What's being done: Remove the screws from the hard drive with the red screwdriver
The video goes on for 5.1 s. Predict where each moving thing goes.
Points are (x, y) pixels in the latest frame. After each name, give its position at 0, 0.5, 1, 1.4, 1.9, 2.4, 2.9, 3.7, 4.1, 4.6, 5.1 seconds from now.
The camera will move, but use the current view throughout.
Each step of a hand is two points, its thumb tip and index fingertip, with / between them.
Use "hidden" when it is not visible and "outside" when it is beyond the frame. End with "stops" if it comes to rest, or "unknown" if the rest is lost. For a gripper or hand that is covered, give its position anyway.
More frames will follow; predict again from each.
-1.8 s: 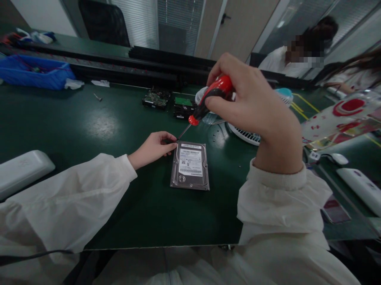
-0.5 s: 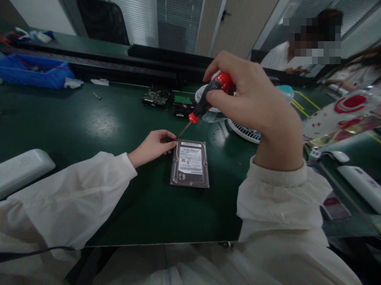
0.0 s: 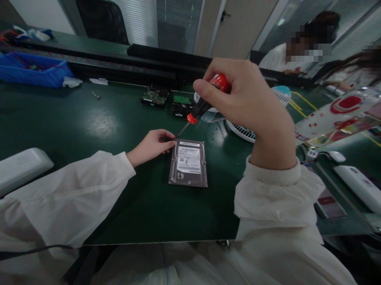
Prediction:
right hand: (198, 87)/(203, 93) (205, 92)/(203, 89) (203, 91)/(208, 86) (203, 89)/(207, 92) (203, 87)/(206, 90) (206, 95)/(207, 90) (198, 87)/(212, 86) (200, 86)/(207, 90) (202, 91)/(210, 87) (207, 96)/(209, 87) (202, 89)/(210, 89)

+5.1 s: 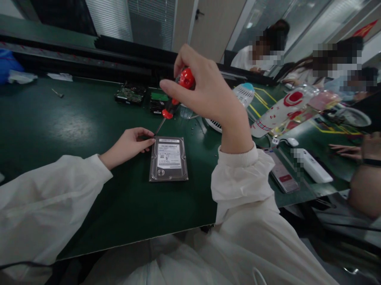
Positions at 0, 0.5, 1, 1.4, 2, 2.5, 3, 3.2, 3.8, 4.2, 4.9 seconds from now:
right hand: (169, 83)/(178, 84) (168, 79)/(181, 84) (177, 93)/(178, 81) (170, 89)/(176, 83) (172, 90)/(182, 81) (169, 91)/(176, 82) (166, 86)/(179, 84) (169, 91)/(175, 83) (167, 90)/(176, 82) (172, 93)/(177, 81) (171, 94)/(177, 77)

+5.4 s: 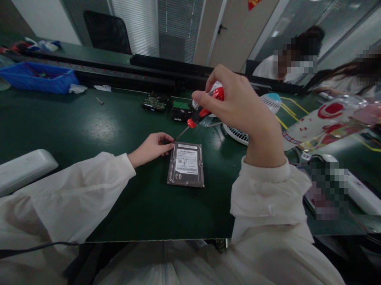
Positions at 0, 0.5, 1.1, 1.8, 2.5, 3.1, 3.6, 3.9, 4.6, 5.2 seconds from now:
right hand: (195, 96)/(208, 93) (197, 98)/(207, 92) (194, 99)/(207, 93) (198, 103)/(204, 92) (196, 93)/(205, 99) (195, 101)/(200, 92) (193, 96)/(204, 99) (184, 101)/(197, 94) (195, 102)/(188, 93) (187, 98)/(192, 92)

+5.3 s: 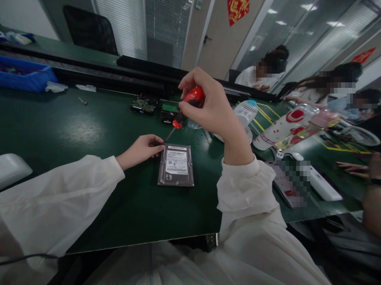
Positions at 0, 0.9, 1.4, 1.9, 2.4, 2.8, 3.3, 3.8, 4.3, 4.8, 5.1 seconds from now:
right hand: (181, 103)/(182, 95) (181, 103)/(182, 100) (183, 103)/(185, 98) (186, 110)/(184, 98) (177, 105)/(185, 98) (181, 105)/(185, 98) (187, 110)/(187, 99) (181, 108)/(185, 100) (182, 105)/(185, 109) (185, 110)/(183, 101) (185, 109)/(184, 101)

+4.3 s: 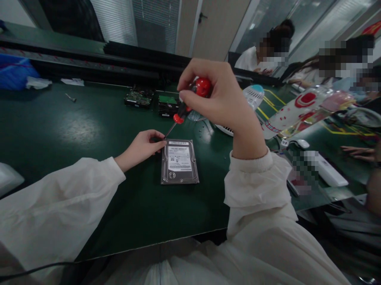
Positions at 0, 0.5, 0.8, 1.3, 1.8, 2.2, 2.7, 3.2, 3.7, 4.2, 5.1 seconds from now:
right hand: (183, 95)/(187, 99) (186, 101)/(184, 90) (186, 99)/(185, 90) (181, 95)/(182, 89) (180, 90)/(185, 86) (178, 91)/(186, 86) (184, 97)/(187, 80) (182, 99)/(185, 82) (177, 98)/(181, 83) (178, 94)/(180, 93) (185, 98)/(183, 91)

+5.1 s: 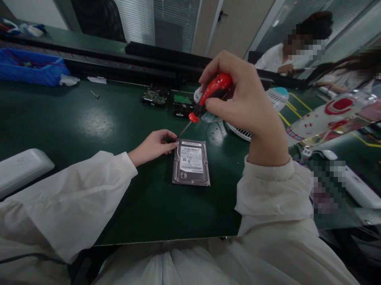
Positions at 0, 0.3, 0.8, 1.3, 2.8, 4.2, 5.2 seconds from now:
red and black screwdriver: (202, 105) (202, 104) (201, 105) (207, 111) (209, 112) (177, 91) (176, 92)
left hand: (180, 145)/(178, 139) (181, 145)/(178, 139) (180, 146)/(178, 140) (181, 145)/(177, 140) (182, 145)/(177, 140) (189, 82)/(181, 68) (186, 76)/(177, 76)
right hand: (205, 100)/(205, 93) (203, 100)/(208, 88) (205, 93)/(207, 83) (207, 103)/(217, 98) (213, 102)/(211, 86) (202, 140)/(192, 135) (168, 220)/(168, 217)

